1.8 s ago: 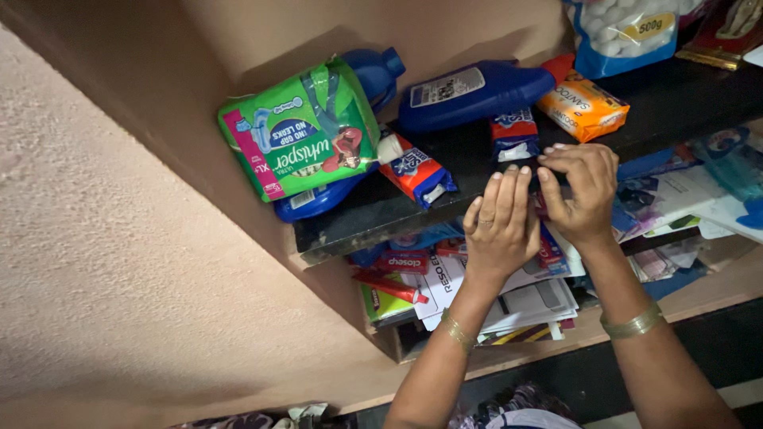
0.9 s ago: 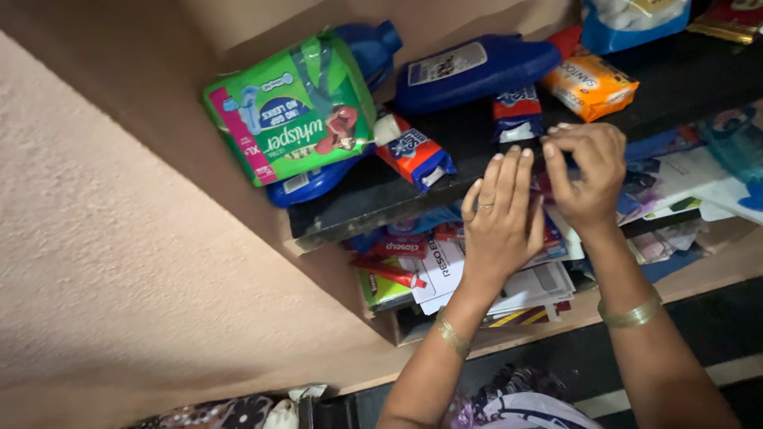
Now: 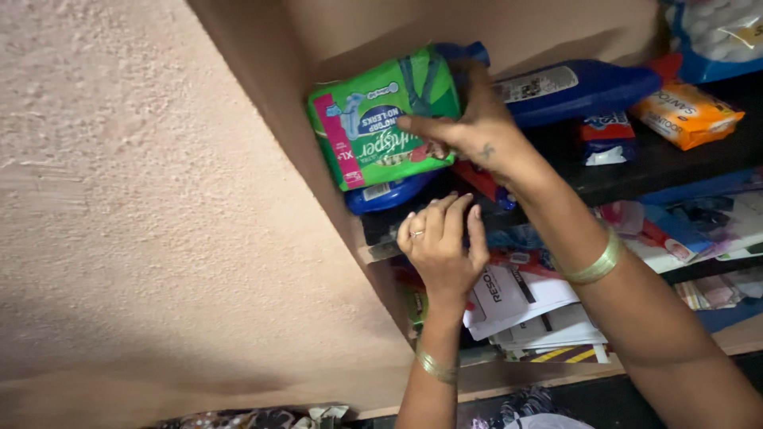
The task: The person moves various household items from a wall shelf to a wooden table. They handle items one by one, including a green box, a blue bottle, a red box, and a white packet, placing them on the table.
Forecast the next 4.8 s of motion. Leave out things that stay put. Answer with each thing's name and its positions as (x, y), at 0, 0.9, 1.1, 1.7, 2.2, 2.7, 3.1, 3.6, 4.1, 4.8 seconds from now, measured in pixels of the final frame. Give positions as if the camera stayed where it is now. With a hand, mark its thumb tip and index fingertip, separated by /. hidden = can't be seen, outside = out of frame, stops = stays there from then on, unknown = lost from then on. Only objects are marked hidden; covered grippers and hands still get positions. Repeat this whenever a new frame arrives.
green Whisper pad packet: (384, 119) outside outside hidden hidden hidden hidden hidden hidden hidden
left hand: (475, 208)/(466, 195) (757, 274)/(697, 207) outside outside unknown
right hand: (404, 127)/(446, 68) outside outside unknown

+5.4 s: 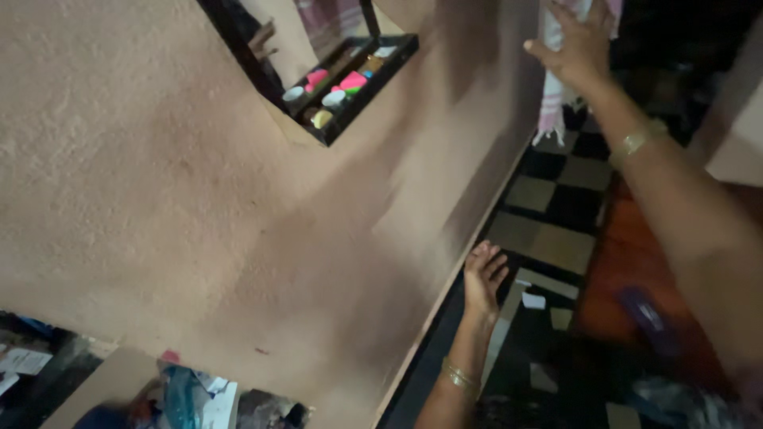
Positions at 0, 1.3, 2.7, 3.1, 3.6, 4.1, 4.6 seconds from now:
pink and white striped towel: (570, 66) (436, 75) hidden hidden hidden hidden hidden
left hand: (484, 249)/(488, 241) (497, 262)/(505, 260) outside unknown
right hand: (530, 50)/(553, 3) (368, 200)/(370, 99) outside unknown

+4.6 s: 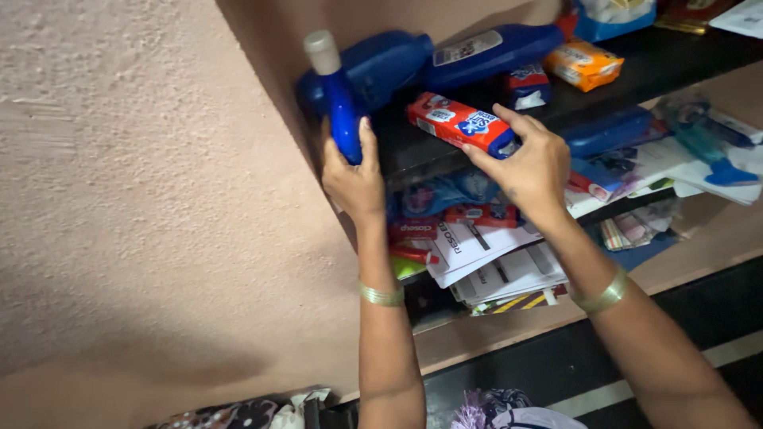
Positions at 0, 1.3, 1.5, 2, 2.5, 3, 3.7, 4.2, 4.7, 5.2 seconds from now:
small blue bottle with white cap: (340, 102) outside outside outside outside outside outside outside outside outside
red and blue Surf Excel detergent bar: (461, 125) outside outside hidden hidden hidden outside outside outside outside
left hand: (364, 121)/(329, 116) outside outside outside outside outside outside outside outside outside
right hand: (469, 149)/(499, 106) outside outside unknown

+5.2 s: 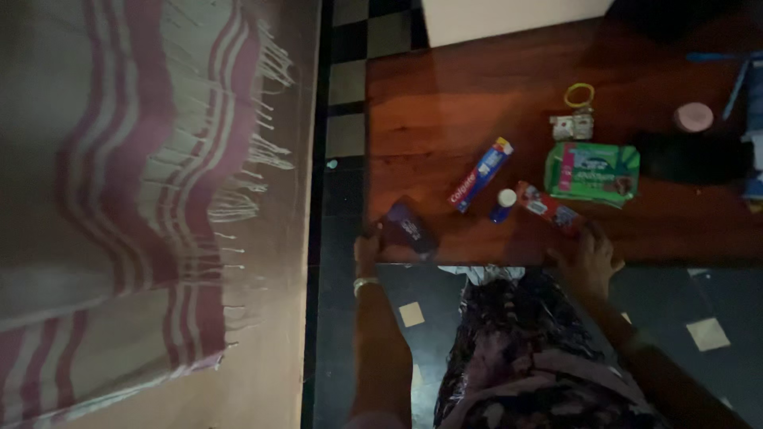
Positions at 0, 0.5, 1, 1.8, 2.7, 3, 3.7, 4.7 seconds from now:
reddish-brown wooden table: (620, 149) (630, 155) (673, 221) outside hidden hidden hidden hidden
left hand: (383, 220)/(369, 234) (375, 219)/(364, 214) (377, 249)/(370, 258) (388, 323)/(388, 316) (374, 397)/(367, 384) outside/(340, 418) outside unknown
right hand: (552, 252)/(582, 224) (572, 275)/(597, 251) (566, 283)/(583, 260) (509, 305)/(540, 277) (446, 422)/(461, 395) outside outside outside

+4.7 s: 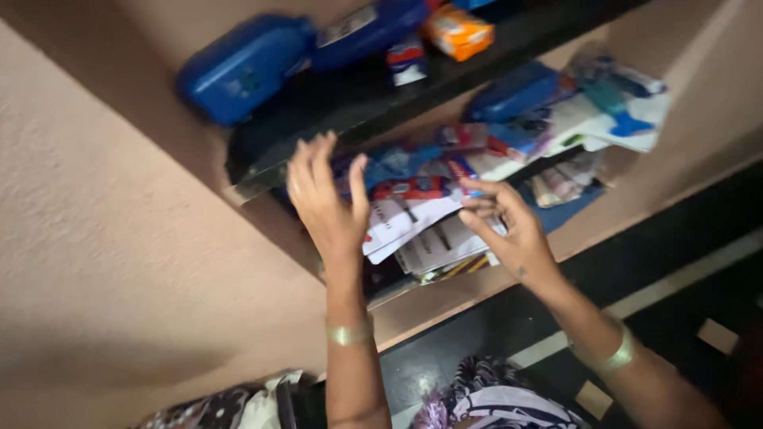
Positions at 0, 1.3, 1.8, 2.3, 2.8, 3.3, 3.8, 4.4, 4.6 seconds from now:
large blue bottle with blue cap: (244, 67) (218, 43) (229, 20) (538, 52) outside outside outside outside outside
left hand: (359, 163)/(329, 143) (377, 161)/(363, 154) (373, 150)/(353, 131) (535, 196)/(503, 135) outside outside outside outside outside
right hand: (465, 218)/(466, 185) (254, 16)/(274, 17) (295, 21)/outside (587, 103)/(663, 45) outside outside outside outside outside

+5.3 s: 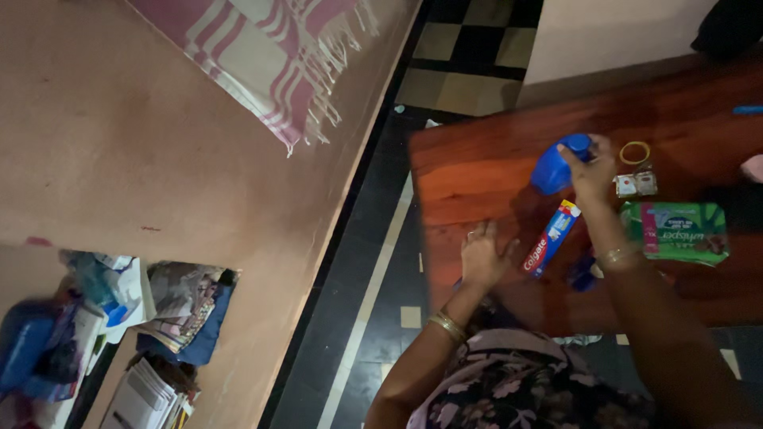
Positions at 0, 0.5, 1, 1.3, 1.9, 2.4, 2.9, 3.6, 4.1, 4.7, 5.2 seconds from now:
large blue bottle with blue cap: (560, 164) (535, 188) (535, 188) (535, 188) (535, 188) hidden hidden hidden hidden hidden hidden
left hand: (517, 240)/(492, 218) (508, 261)/(484, 241) (491, 318)/(469, 284) (429, 321)/(420, 299) (327, 400)/(298, 383) outside outside outside outside outside outside
right hand: (560, 150)/(582, 138) (538, 187)/(561, 174) (457, 274)/(470, 255) (397, 332)/(404, 314) (312, 402)/(311, 388) outside outside outside outside unknown

